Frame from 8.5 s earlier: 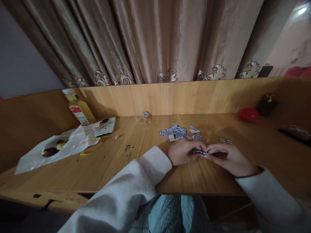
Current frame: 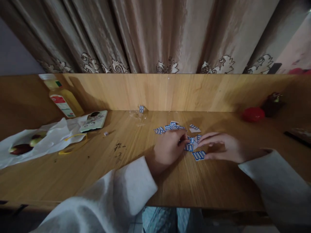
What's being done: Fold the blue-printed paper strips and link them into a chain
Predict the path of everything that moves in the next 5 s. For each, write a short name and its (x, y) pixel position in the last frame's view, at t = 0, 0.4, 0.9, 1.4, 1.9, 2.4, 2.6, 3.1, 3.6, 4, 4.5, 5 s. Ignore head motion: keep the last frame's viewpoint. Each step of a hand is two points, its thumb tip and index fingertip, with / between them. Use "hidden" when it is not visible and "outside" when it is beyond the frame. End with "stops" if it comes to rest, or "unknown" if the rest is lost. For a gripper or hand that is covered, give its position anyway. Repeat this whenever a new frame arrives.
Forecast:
blue-printed paper strip chain: (190, 147) (195, 146) (198, 144) (202, 141) (214, 151) (204, 148) (198, 145) (198, 151) (199, 152) (200, 153) (201, 152) (202, 150)
left hand: (188, 141)/(187, 143) (191, 143)/(190, 146) (199, 141)/(196, 145) (199, 150)/(201, 151) (203, 161)/(207, 161) (203, 147)/(202, 147) (197, 145)/(202, 137) (197, 153)/(198, 150) (200, 158)/(201, 155) (198, 156)/(193, 156) (194, 154)/(197, 154) (206, 154)/(201, 147)
right hand: (205, 157)/(196, 148) (203, 160)/(199, 155) (204, 147)/(201, 151) (214, 130)/(204, 135) (213, 148)/(207, 141) (206, 144)/(201, 141) (203, 149)/(197, 143) (201, 154)/(197, 151) (203, 155)/(201, 153) (205, 156)/(200, 152) (203, 154)/(200, 153) (203, 156)/(198, 151)

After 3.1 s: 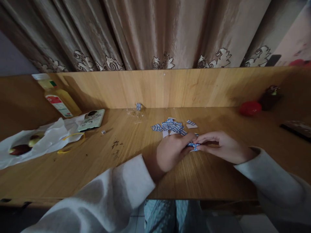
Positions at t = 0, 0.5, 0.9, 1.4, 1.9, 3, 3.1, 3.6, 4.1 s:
left hand: (192, 148)/(194, 145) (195, 153)/(196, 150) (193, 152)/(189, 151) (190, 150)/(192, 149) (200, 149)/(196, 142) (176, 154)/(179, 152) (177, 149)/(179, 150) (190, 152)/(188, 151) (188, 148)/(194, 146)

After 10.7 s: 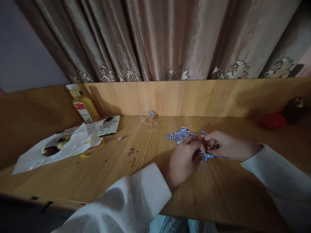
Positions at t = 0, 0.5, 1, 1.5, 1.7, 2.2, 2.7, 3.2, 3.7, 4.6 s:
blue-printed paper strip chain: (206, 156) (203, 155) (205, 153) (206, 154) (206, 155) (204, 155) (205, 157) (200, 155) (198, 153) (198, 153)
folded blue-printed paper strip: (222, 144) (210, 150) (216, 146) (222, 140) (214, 141) (218, 147) (222, 154) stops
blue-printed paper slip: hidden hidden hidden hidden hidden hidden hidden (183, 135) (189, 140) (196, 136)
left hand: (202, 155)/(207, 156) (200, 154)/(201, 153) (199, 152)/(202, 152) (213, 155)/(210, 155) (213, 154)/(211, 154) (200, 153)/(208, 152) (201, 156)/(205, 158) (187, 135)/(191, 132) (189, 142)/(194, 140) (197, 140)/(195, 138)
right hand: (204, 153)/(204, 154) (203, 156)/(202, 157) (214, 150)/(210, 146) (218, 142)/(217, 139) (208, 145)/(207, 142) (207, 152)/(202, 152) (205, 155)/(205, 156) (204, 151)/(199, 147) (206, 152)/(201, 155) (221, 149)/(213, 144)

